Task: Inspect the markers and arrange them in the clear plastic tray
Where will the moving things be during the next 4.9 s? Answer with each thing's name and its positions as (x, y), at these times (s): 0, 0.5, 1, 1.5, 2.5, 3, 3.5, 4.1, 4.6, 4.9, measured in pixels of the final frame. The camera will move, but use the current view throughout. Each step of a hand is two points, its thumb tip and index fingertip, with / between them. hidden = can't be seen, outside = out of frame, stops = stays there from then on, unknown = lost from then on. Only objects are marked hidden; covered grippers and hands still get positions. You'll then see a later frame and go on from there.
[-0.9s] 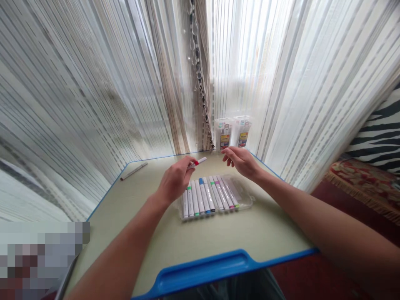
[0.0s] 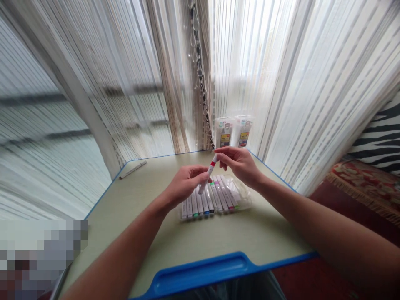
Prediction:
white marker with red band: (208, 173) (196, 160) (202, 154) stops
left hand: (212, 173)/(216, 173) (201, 160)/(199, 158) (189, 155)/(190, 153) (180, 153)/(186, 150) (185, 153)/(186, 152) (187, 154)/(187, 150) stops
right hand: (218, 154)/(214, 152) (210, 171)/(207, 162) (216, 159)/(214, 152) (220, 152)/(216, 146) (222, 150)/(218, 145) (220, 152)/(218, 144) (221, 151)/(218, 145) (222, 150)/(219, 149) (219, 155)/(216, 149) (219, 155)/(217, 149)

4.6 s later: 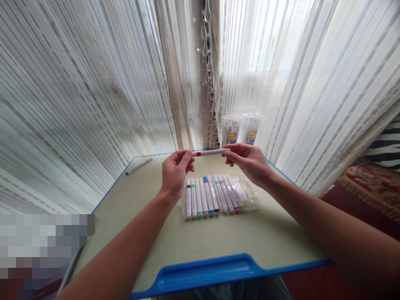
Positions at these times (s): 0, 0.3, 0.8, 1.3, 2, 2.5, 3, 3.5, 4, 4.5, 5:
right hand: (226, 154)/(223, 148) (226, 154)/(223, 148) (228, 150)/(224, 148) (226, 153)/(223, 146) (227, 153)/(224, 149) (226, 152)/(222, 150) (226, 152)/(223, 149) (224, 156)/(221, 149) (225, 154)/(222, 152) (226, 153)/(223, 156) (227, 151)/(224, 159)

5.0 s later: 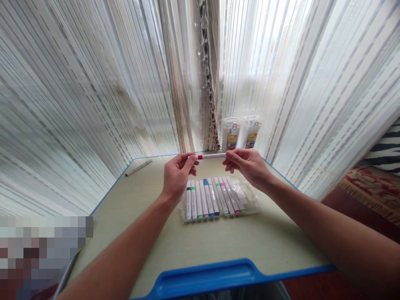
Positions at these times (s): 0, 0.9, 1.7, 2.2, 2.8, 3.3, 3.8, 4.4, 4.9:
right hand: (228, 153)/(225, 161) (227, 153)/(225, 162) (227, 154)/(226, 162) (227, 154)/(226, 163) (227, 154)/(226, 163) (227, 155)/(226, 164) (226, 155)/(226, 163) (225, 159)/(224, 153) (226, 158)/(224, 153)

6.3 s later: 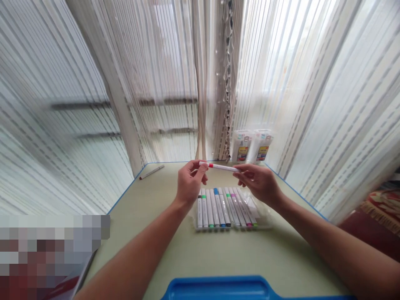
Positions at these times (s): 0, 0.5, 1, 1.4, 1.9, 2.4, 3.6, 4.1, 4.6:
white marker with red band: (219, 167) (223, 167) (224, 168) (223, 166) (225, 170) (234, 180) (204, 165) (203, 169) (223, 182)
left hand: (209, 164)/(208, 164) (209, 164)/(208, 169) (212, 165)/(210, 165) (209, 163)/(206, 161) (220, 170)/(216, 164) (237, 190)/(236, 180) (195, 158)/(193, 161) (198, 160)/(197, 163) (220, 171)/(213, 175)
right hand: (235, 176)/(233, 171) (240, 170)/(237, 175) (243, 168)/(239, 178) (238, 173)/(237, 172) (234, 176)/(233, 173) (233, 180)/(230, 179) (233, 183)/(230, 172) (233, 180)/(230, 175) (228, 189)/(226, 189)

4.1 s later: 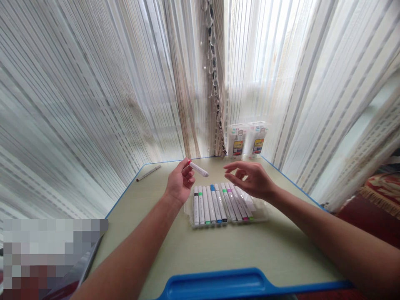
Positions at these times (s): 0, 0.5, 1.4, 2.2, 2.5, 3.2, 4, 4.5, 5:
white marker with red band: (196, 167) (215, 179) (238, 162) (242, 172) (245, 182) (247, 199) stops
left hand: (190, 159)/(190, 162) (212, 169)/(206, 173) (196, 166)/(197, 171) (197, 168)/(199, 172) (198, 168)/(199, 172) (220, 186)/(221, 189) (254, 228)/(255, 220) (256, 222)/(259, 221) (256, 222)/(260, 221)
right hand: (226, 177)/(223, 172) (221, 186)/(220, 185) (233, 165)/(239, 164) (237, 173)/(235, 158) (234, 174)/(234, 166) (233, 185)/(235, 177) (235, 187)/(238, 185) (240, 182)/(239, 185) (240, 183)/(238, 185)

